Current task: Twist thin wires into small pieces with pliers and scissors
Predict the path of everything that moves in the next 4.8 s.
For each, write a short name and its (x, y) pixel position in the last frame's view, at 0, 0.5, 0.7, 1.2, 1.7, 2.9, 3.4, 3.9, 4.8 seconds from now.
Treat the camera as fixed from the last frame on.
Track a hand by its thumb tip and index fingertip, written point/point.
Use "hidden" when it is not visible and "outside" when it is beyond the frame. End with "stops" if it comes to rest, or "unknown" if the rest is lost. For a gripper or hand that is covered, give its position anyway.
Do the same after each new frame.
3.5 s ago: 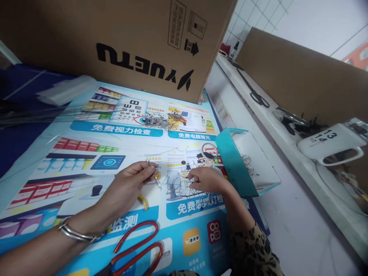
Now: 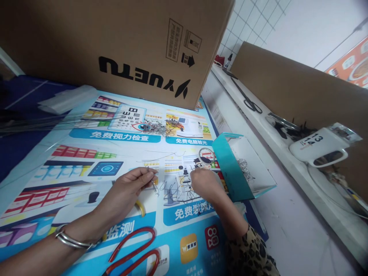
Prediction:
bunch of small bent wire pieces: (154, 179) (154, 179) (155, 181) (160, 185) (160, 186) (156, 184) (157, 185) (152, 192) (152, 197)
small bent wire piece: hidden (190, 187) (182, 184) (167, 186) (164, 190) hidden hidden hidden hidden
left hand: (153, 174)/(154, 175) (153, 174)/(155, 174) (154, 175)/(157, 175) (162, 184)/(164, 183) (158, 179)/(159, 181) (157, 177)/(156, 180) (159, 179)/(159, 182) (155, 195)/(157, 192) (155, 200)/(156, 204)
right hand: (198, 179)/(195, 180) (194, 180)/(194, 180) (186, 182)/(185, 182) (167, 189)/(168, 190) (169, 178)/(165, 190) (166, 183)/(160, 191) (162, 191)/(159, 196) (162, 200)/(156, 209) (153, 209)/(150, 223)

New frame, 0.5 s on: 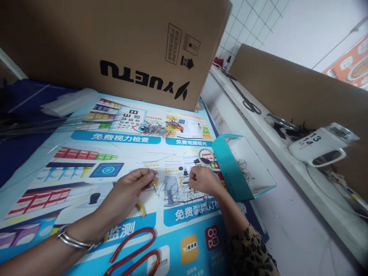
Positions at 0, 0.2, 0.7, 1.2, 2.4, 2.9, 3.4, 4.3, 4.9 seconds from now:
bunch of small bent wire pieces: (155, 180) (155, 182) (160, 186) (160, 187) (157, 185) (158, 185) (152, 193) (152, 197) (148, 216)
small bent wire piece: (190, 188) (182, 185) (167, 187) (164, 191) hidden hidden hidden hidden hidden
left hand: (154, 175)/(155, 175) (155, 176)/(157, 176) (162, 184)/(164, 184) (158, 180)/(159, 182) (157, 178)/(156, 181) (159, 180)/(160, 183) (155, 196)/(157, 193) (155, 200)/(157, 205) (146, 215)/(151, 220)
right hand: (194, 181)/(194, 181) (186, 183)/(185, 183) (167, 190)/(168, 191) (169, 179)/(165, 191) (166, 184)/(160, 192) (163, 192)/(160, 197) (162, 200)/(156, 210) (154, 209)/(150, 224) (147, 220)/(147, 229)

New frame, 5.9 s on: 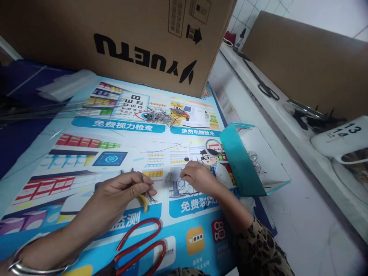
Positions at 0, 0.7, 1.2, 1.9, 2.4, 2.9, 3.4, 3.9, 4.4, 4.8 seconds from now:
bunch of small bent wire pieces: (148, 192) (151, 188) (157, 201) (154, 215) (152, 202) (151, 194) (159, 199) (155, 192) (158, 200) (165, 198)
small bent wire piece: hidden (185, 174) (172, 189) (162, 203) (162, 198) (163, 201) hidden hidden hidden hidden
left hand: (148, 183)/(149, 184) (151, 179)/(152, 180) (161, 188)/(164, 189) (162, 204)/(160, 210) (158, 189)/(155, 195) (154, 184)/(153, 190) (160, 192)/(160, 200) (158, 187)/(160, 195) (162, 195)/(161, 207) (165, 203)/(159, 217)
right hand: (183, 176)/(182, 178) (191, 174)/(185, 174) (180, 186)/(174, 188) (175, 198)/(167, 207) (169, 198)/(164, 196) (169, 197)/(167, 202) (155, 207)/(158, 214) (155, 204)/(153, 215) (165, 201)/(163, 198) (168, 200)/(167, 192)

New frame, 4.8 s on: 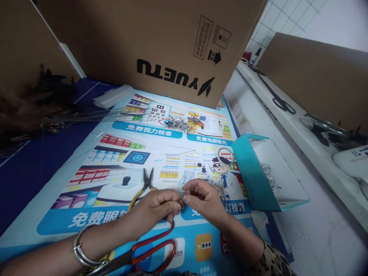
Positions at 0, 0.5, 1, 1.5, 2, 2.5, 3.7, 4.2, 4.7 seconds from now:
bunch of small bent wire pieces: (181, 198) (181, 198) (179, 199) (180, 201) (183, 204) (182, 211) (183, 216) (182, 211) (167, 176)
left hand: (181, 202)/(175, 215) (183, 204)/(176, 214) (180, 202)/(173, 212) (182, 207)/(179, 211) (181, 218)/(183, 211) (181, 225)/(189, 215) (183, 219)/(190, 227) (180, 214)/(177, 228) (168, 179)/(174, 185)
right hand: (184, 199)/(183, 192) (183, 207)/(178, 195) (180, 201)/(179, 198) (181, 197)/(182, 200) (183, 198)/(185, 202) (185, 200)/(188, 204) (188, 214)/(185, 216) (187, 210)/(185, 210) (194, 170)/(196, 162)

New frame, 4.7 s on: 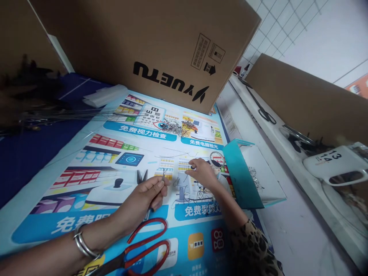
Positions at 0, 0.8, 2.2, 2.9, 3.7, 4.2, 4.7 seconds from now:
bunch of small bent wire pieces: (164, 177) (164, 178) (168, 187) (169, 194) (167, 196) (165, 197) (165, 186)
left hand: (165, 180)/(170, 185) (165, 181)/(171, 186) (169, 187)/(168, 197) (170, 198)/(164, 212) (168, 201)/(165, 215) (166, 207)/(168, 203) (165, 197)/(165, 202)
right hand: (188, 172)/(190, 165) (191, 169)/(187, 166) (172, 182)/(172, 179) (170, 191)/(170, 192) (170, 197)/(171, 194) (170, 197)/(170, 193) (183, 191)/(180, 176)

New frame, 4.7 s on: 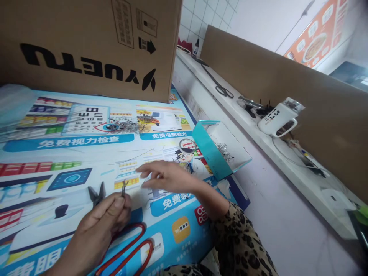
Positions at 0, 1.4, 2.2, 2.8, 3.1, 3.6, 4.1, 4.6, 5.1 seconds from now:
bunch of small bent wire pieces: (124, 189) (116, 177) (122, 181) (121, 180) (126, 182) (141, 199) (136, 194) (135, 209) (129, 197)
small bent wire piece: hidden (172, 170) (138, 195) (139, 199) (140, 201) hidden hidden hidden hidden
left hand: (125, 200)/(130, 205) (117, 186)/(124, 193) (123, 186)/(129, 195) (122, 186)/(122, 200) (125, 187)/(127, 198) (138, 196)/(140, 210) (135, 193)/(136, 206) (141, 210)/(145, 220) (142, 227)/(137, 247)
right hand: (142, 186)/(137, 173) (178, 165)/(172, 166) (140, 183)/(137, 185) (144, 189)/(139, 188) (149, 192)/(141, 192) (153, 193)/(148, 197) (133, 199)/(130, 189) (133, 207)/(137, 208) (132, 246)/(131, 241)

